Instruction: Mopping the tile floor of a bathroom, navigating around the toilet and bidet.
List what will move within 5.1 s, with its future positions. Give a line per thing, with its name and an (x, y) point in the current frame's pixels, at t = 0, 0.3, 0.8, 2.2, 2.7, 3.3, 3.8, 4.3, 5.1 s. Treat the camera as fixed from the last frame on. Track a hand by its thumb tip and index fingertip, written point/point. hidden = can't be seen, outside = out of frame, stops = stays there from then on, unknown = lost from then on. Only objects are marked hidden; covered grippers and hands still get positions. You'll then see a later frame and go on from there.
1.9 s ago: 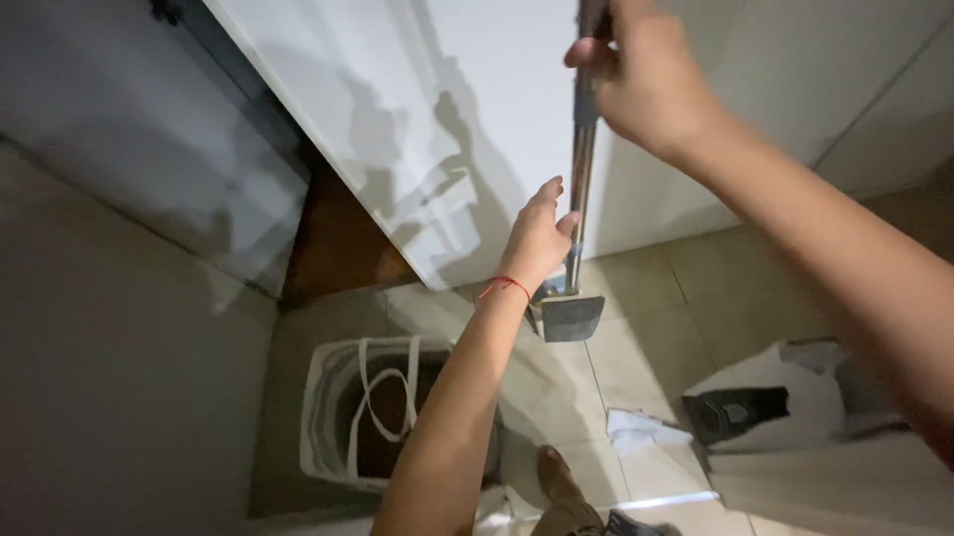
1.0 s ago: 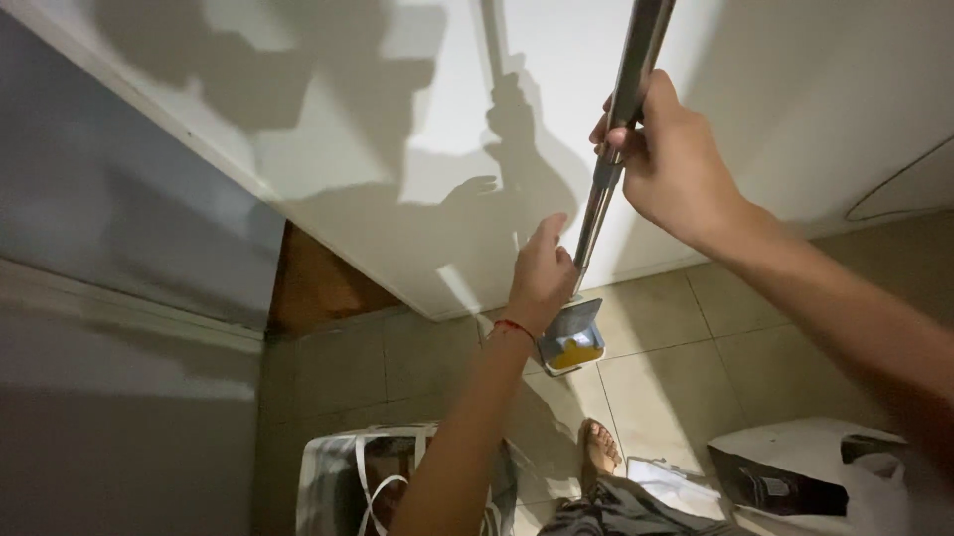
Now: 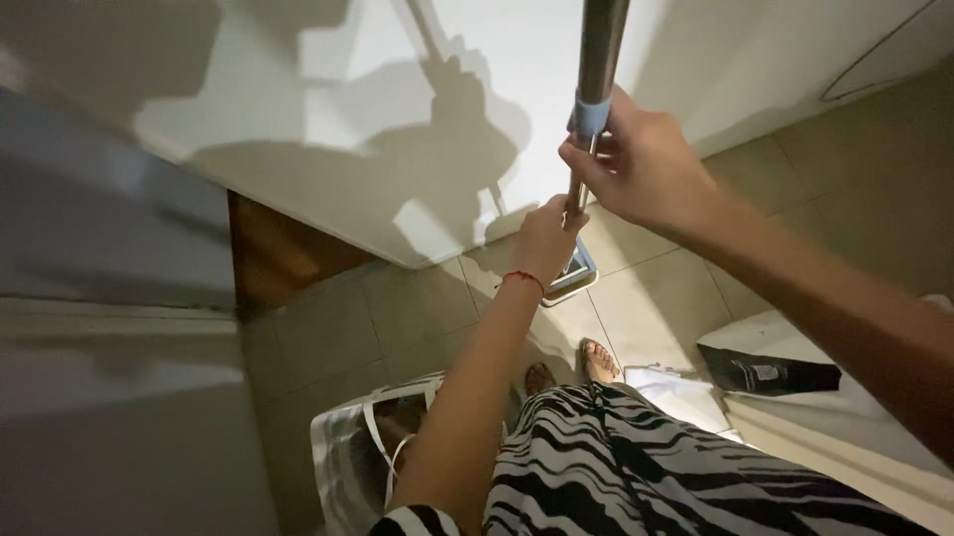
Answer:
flat mop with metal pole and grey-blue grip: (581, 171) (594, 190) (615, 155) (606, 51) (581, 56) (573, 20) outside outside (573, 73)
left hand: (585, 217)/(575, 214) (578, 226)/(579, 213) (590, 207)/(595, 180) outside outside (583, 55)/(581, 2) (567, 74)/(565, 32) outside (565, 142)/(567, 125)
right hand: (568, 158)/(580, 136) (576, 206)/(584, 187) (586, 174)/(605, 150) unknown

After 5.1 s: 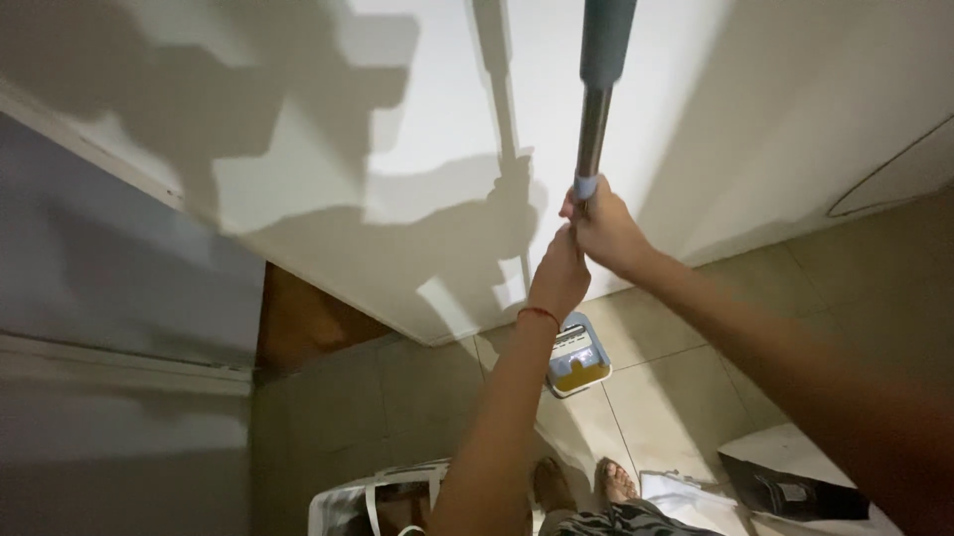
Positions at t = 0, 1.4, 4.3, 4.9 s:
left hand: (576, 248)/(579, 233) (575, 246)/(562, 203) unknown

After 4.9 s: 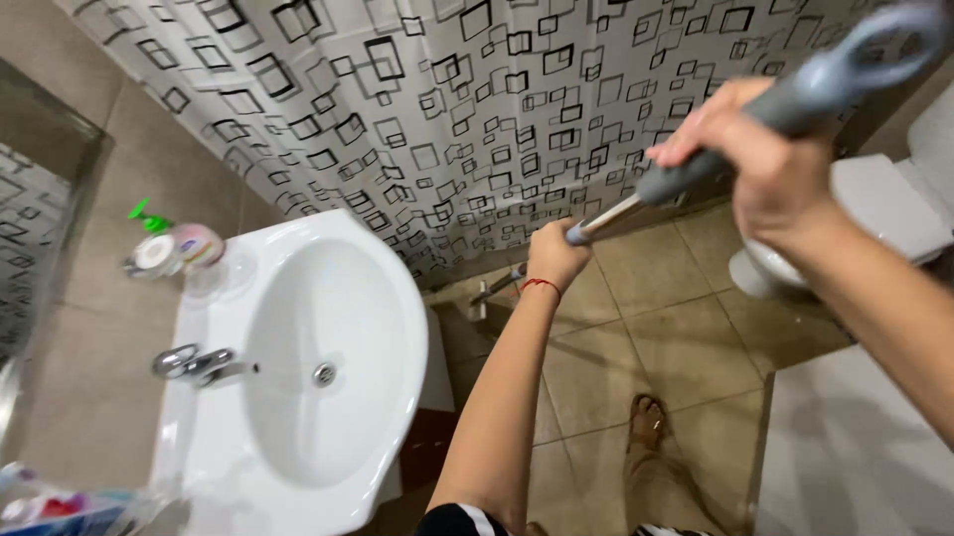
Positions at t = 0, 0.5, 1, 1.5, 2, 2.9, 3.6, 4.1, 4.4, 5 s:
flat mop with metal pole and grey-blue grip: (577, 235) (592, 187) (583, 194) (499, 209) (512, 212) (601, 178) (495, 233) (506, 213) (565, 194) (484, 222)
left hand: (583, 239)/(579, 231) (582, 213)/(580, 209) (578, 218)/(576, 215) (493, 245)/(495, 242) (505, 244)/(504, 244) (595, 199)/(594, 214) (495, 242)/(496, 265) (505, 224)/(510, 240) (575, 220)/(573, 225) (496, 245)/(492, 251)
right hand: (710, 119)/(698, 144) (680, 92)/(670, 105) (646, 133)/(643, 136) (544, 153)/(540, 155) (554, 153)/(555, 154) (649, 82)/(649, 89) (522, 159)/(539, 159) (533, 136)/(550, 134) (561, 79)/(577, 88) (501, 142)/(511, 148)

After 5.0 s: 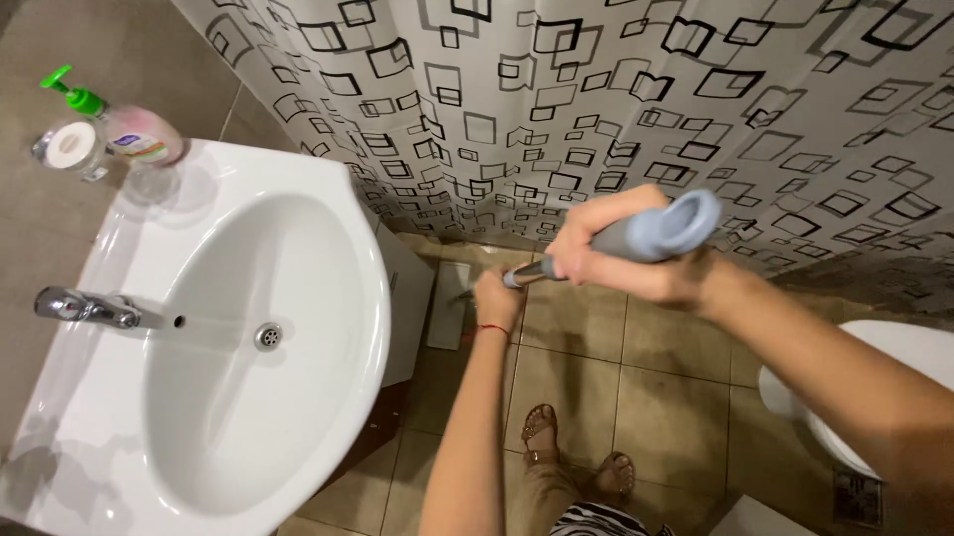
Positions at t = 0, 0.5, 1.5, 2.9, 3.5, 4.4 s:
flat mop with metal pole and grey-blue grip: (513, 278) (588, 255) (660, 259) outside outside (883, 457)
left hand: (522, 273)/(515, 275) (578, 248)/(569, 259) (644, 275)/(639, 257) (939, 398)/(922, 393) outside (805, 430)/(793, 411)
right hand: (577, 263)/(589, 274) (702, 228)/(724, 246) (887, 201)/(869, 205) outside outside outside

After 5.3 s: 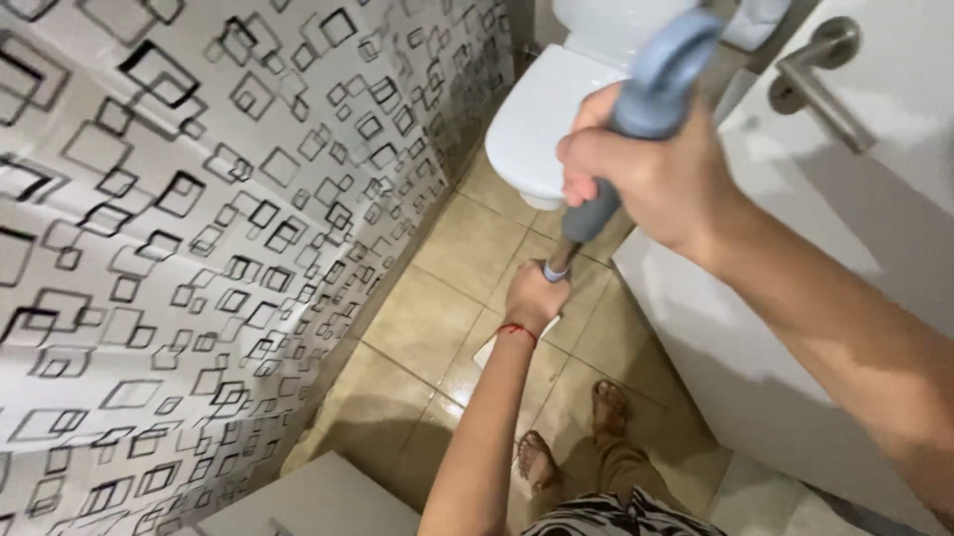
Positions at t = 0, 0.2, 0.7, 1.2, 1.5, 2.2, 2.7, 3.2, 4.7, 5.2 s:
flat mop with metal pole and grey-blue grip: (555, 270) (523, 269) (399, 269) (454, 170) (509, 144) (623, 190) (660, 118) (680, 94) (413, 287) (407, 317)
left hand: (565, 270)/(554, 278) (536, 264)/(529, 273) (420, 265)/(418, 273) (465, 183)/(457, 192) (514, 153)/(509, 164) (617, 219)/(612, 228) (662, 137)/(643, 142) (663, 124)/(654, 130) (439, 279)/(422, 279) (431, 294)/(424, 301)
right hand: (570, 153)/(579, 171) (527, 170)/(540, 192) (355, 223)/(379, 227) (442, 90)/(464, 97) (534, 71)/(555, 82) (677, 4)/(683, 28) outside outside (381, 276)/(405, 285) (333, 285)/(356, 299)

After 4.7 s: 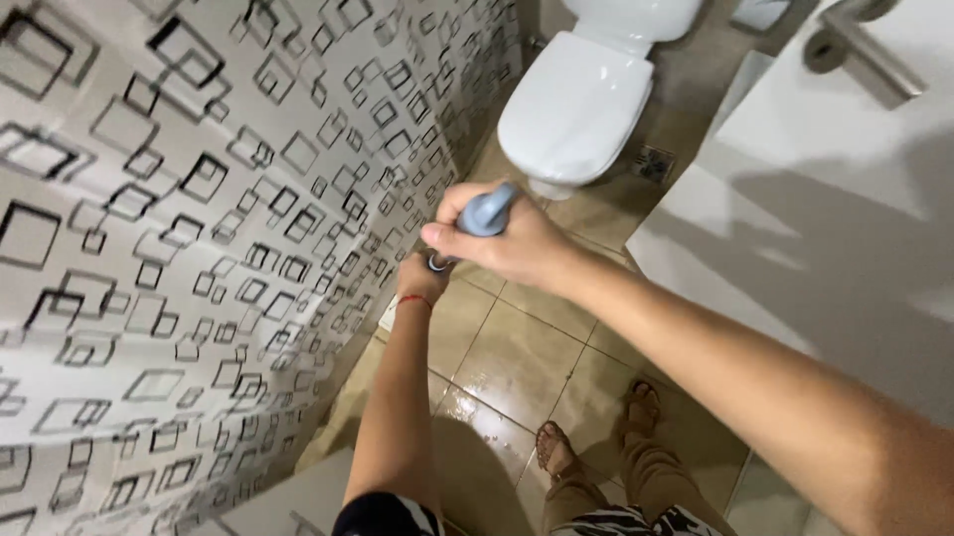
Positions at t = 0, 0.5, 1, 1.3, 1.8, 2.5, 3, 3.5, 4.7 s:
flat mop with metal pole and grey-blue grip: (438, 262) (434, 291) (527, 407) (495, 416) (359, 379) (357, 400) (391, 486) (288, 505) (385, 197)
left hand: (456, 260)/(438, 261) (450, 274)/(442, 282) (519, 360)/(518, 372) (495, 359)/(486, 379) (392, 336)/(378, 346) (384, 351)/(388, 365) (415, 420)/(427, 436) (318, 428)/(321, 437) (393, 192)/(399, 210)
right hand: (425, 234)/(448, 244) (377, 243)/(401, 257) (443, 384)/(474, 400) (408, 473)/(431, 464) (297, 422)/(324, 416) (192, 377)/(219, 385) (237, 509)/(274, 510) outside (287, 72)/(311, 78)

